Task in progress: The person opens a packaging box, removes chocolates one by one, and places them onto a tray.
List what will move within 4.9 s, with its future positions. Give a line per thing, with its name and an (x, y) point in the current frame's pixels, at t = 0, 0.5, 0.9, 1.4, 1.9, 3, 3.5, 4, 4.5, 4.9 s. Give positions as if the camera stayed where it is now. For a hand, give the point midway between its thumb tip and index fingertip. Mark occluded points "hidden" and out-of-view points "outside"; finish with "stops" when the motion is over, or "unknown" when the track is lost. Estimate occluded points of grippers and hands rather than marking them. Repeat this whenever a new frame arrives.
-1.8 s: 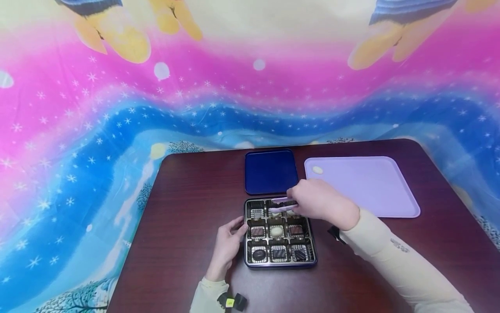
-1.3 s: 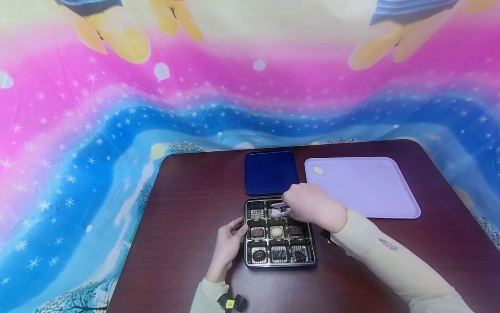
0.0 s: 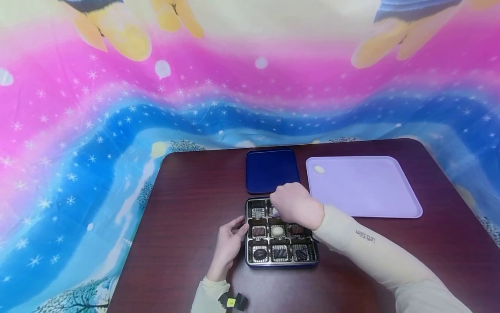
lilac plastic tongs: (275, 212) (276, 211) (278, 210) (283, 205) (300, 183) (326, 174) (326, 180) (327, 180) (327, 180) (327, 174)
white heart-shaped chocolate: (275, 210) (275, 210) (276, 208) (277, 201) (293, 181) (319, 173) (321, 179) stops
right hand: (282, 212) (283, 212) (289, 208) (296, 206) (315, 186) (338, 176) (338, 179) (339, 182) (337, 180) (339, 177)

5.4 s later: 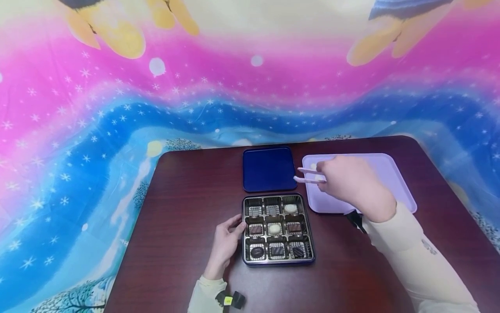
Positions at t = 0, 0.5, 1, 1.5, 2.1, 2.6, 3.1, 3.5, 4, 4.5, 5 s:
lilac plastic tongs: (312, 177) (301, 199) (300, 205) (297, 207) (294, 207) (293, 207) (293, 207) (296, 204) (302, 191) (317, 175) (326, 182)
white oval chocolate: (290, 208) (290, 208) (290, 208) (290, 208) (290, 208) (289, 208) (289, 207) (288, 203) (292, 192) (305, 175) (316, 183)
right hand: (325, 181) (314, 203) (315, 206) (310, 207) (306, 205) (304, 204) (305, 206) (309, 204) (318, 195) (330, 180) (336, 184)

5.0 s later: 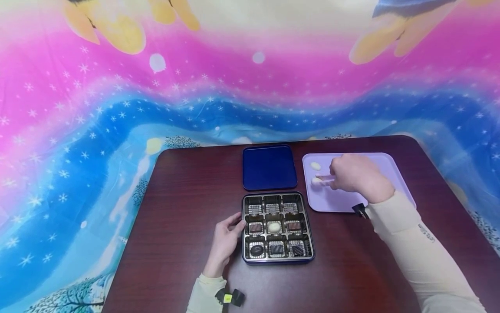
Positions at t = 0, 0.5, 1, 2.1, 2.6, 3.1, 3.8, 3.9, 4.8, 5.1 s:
lilac plastic tongs: (327, 181) (328, 187) (327, 186) (321, 181) (297, 192) (287, 216) (282, 225) (282, 225) (277, 229) (277, 228)
right hand: (336, 183) (339, 189) (340, 188) (333, 186) (310, 196) (299, 218) (297, 225) (297, 225) (283, 228) (285, 226)

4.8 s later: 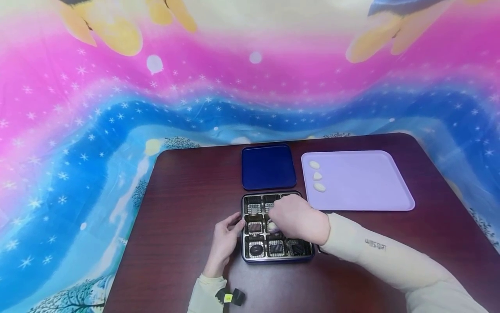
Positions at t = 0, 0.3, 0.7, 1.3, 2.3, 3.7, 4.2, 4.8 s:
lilac plastic tongs: (276, 228) (276, 228) (279, 225) (285, 214) (327, 185) (330, 198) (331, 197) (324, 189)
white round swirl chocolate: (273, 226) (273, 226) (272, 224) (274, 216) (315, 186) (322, 199) stops
right hand: (282, 227) (285, 225) (292, 221) (301, 217) (338, 190) (343, 200) (344, 200) (335, 194)

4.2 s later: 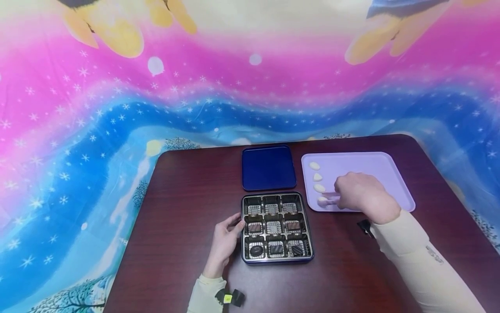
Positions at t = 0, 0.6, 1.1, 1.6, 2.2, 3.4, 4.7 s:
lilac plastic tongs: (331, 198) (324, 190) (304, 198) (278, 217) (266, 222) (258, 229) (257, 229)
right hand: (344, 201) (335, 195) (314, 203) (288, 219) (279, 226) (270, 228) (271, 229)

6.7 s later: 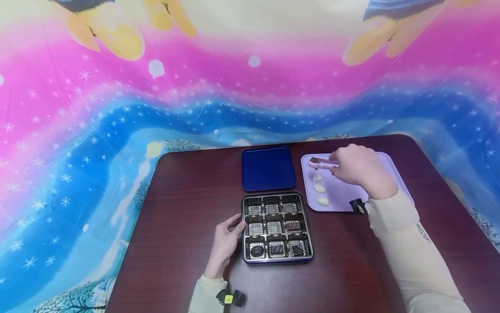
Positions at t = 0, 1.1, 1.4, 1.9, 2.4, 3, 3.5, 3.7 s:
lilac plastic tongs: (326, 163) (336, 164) (335, 164) (335, 165) (335, 161) (328, 151) (307, 175) (301, 184)
brown square chocolate: (315, 161) (328, 164) stops
right hand: (333, 166) (345, 166) (344, 166) (344, 167) (343, 164) (335, 155) (317, 179) (313, 189)

